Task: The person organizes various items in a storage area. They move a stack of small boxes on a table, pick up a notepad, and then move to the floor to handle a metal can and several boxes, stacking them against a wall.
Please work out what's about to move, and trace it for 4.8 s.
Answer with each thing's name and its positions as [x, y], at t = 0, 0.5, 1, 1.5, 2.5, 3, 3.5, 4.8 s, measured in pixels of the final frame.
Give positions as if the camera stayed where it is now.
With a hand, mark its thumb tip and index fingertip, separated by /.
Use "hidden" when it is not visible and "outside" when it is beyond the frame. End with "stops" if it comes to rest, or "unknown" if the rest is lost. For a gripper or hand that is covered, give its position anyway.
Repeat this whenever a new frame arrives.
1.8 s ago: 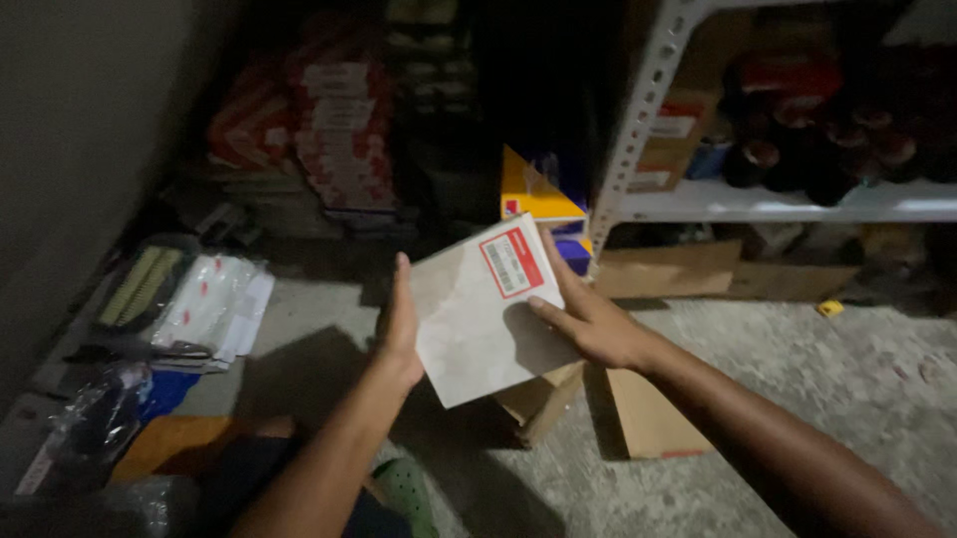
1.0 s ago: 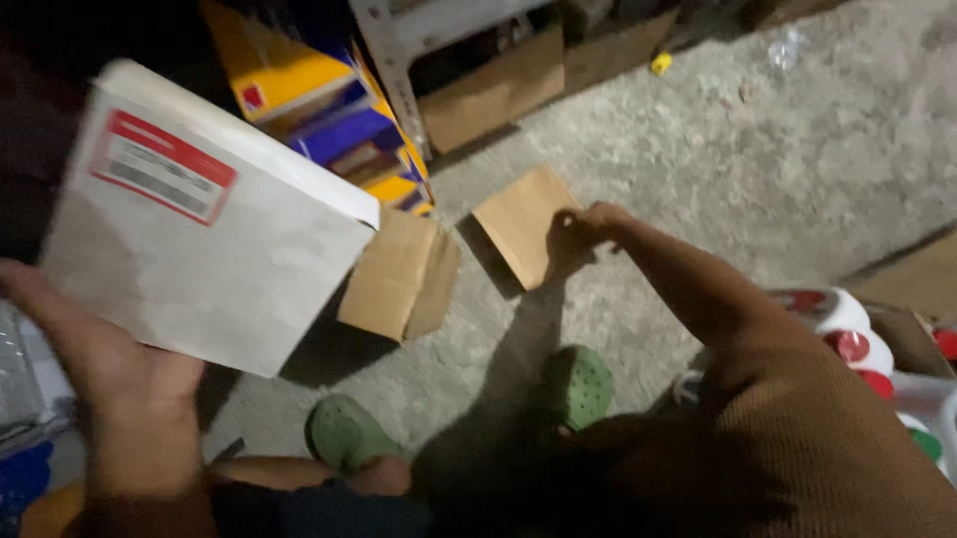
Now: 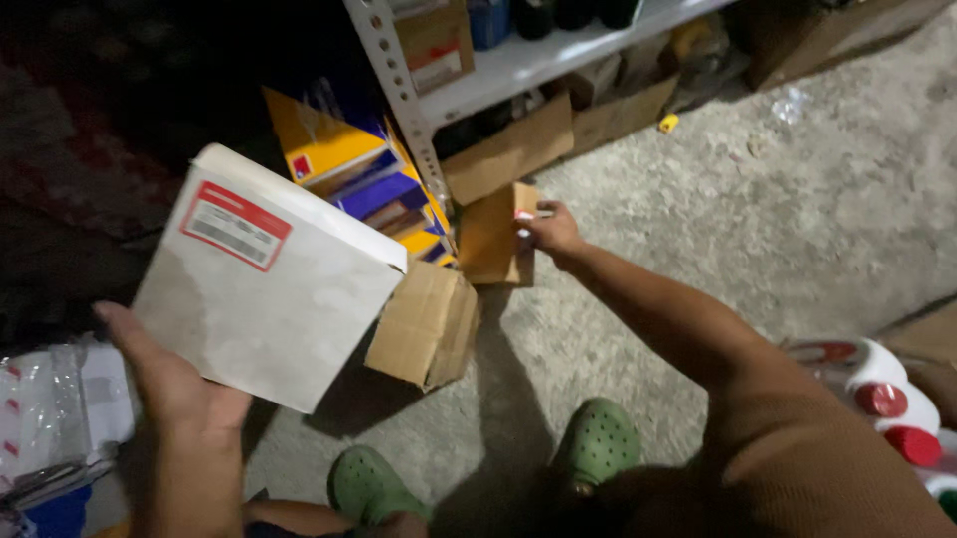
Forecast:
white Honda parts box: [266, 281] [281, 278] [290, 275] [299, 274] [132, 260] [133, 254] [146, 244] [282, 347]
flat brown Honda parts box: [498, 235] [476, 231] [475, 230] [472, 236] [416, 175] [404, 167] [405, 164] [329, 223]
left hand: [103, 312]/[180, 267] [117, 302]/[196, 259] [123, 298]/[206, 254] [122, 305]/[198, 263] outside outside outside [110, 303]/[195, 247]
right hand: [512, 214]/[539, 195] [512, 209]/[537, 194] [465, 259]/[489, 190] [492, 229]/[446, 212] [465, 207]/[461, 139] [458, 205]/[446, 132] [462, 204]/[446, 127] [416, 139]/[407, 127]

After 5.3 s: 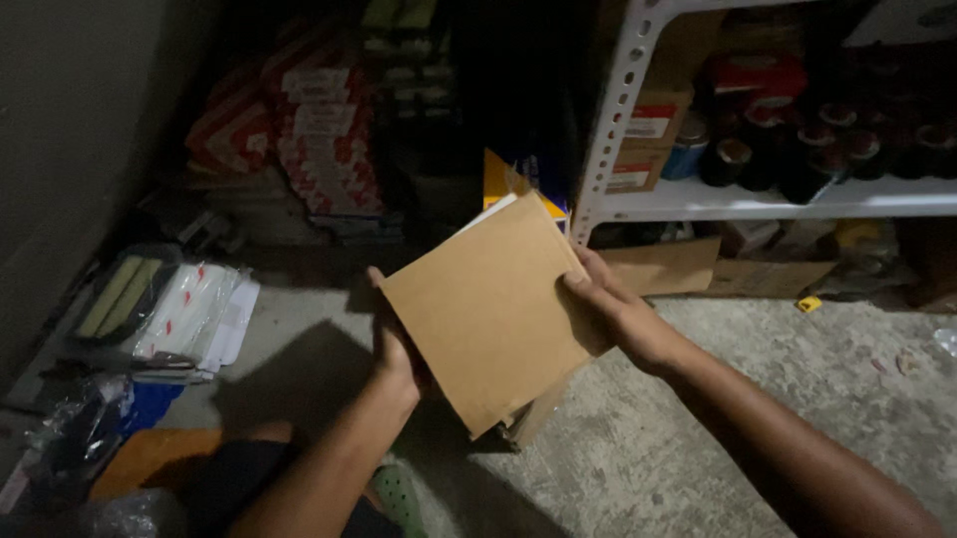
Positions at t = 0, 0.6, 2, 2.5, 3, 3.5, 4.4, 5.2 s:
white Honda parts box: [478, 221] [454, 197] [595, 326] [597, 326] [591, 332] [573, 332] [555, 341] [554, 343]
flat brown Honda parts box: [496, 311] [483, 301] [496, 349] [512, 359] [506, 359] hidden hidden hidden
stack of plastic-wrapped air filters: [408, 66] [408, 66] [408, 66] [408, 66] [434, 17] [435, 14] [408, 31] outside
left hand: [371, 275]/[445, 274] [433, 305]/[431, 269] [361, 37]/[383, 72] outside outside outside [418, 26]/[432, 13] outside
right hand: [572, 275]/[562, 242] [571, 290]/[573, 225] [658, 305]/[625, 314] [652, 309]/[631, 319] [650, 322]/[628, 331] [637, 322]/[613, 332] [613, 325]/[591, 333] [611, 334]/[591, 342]

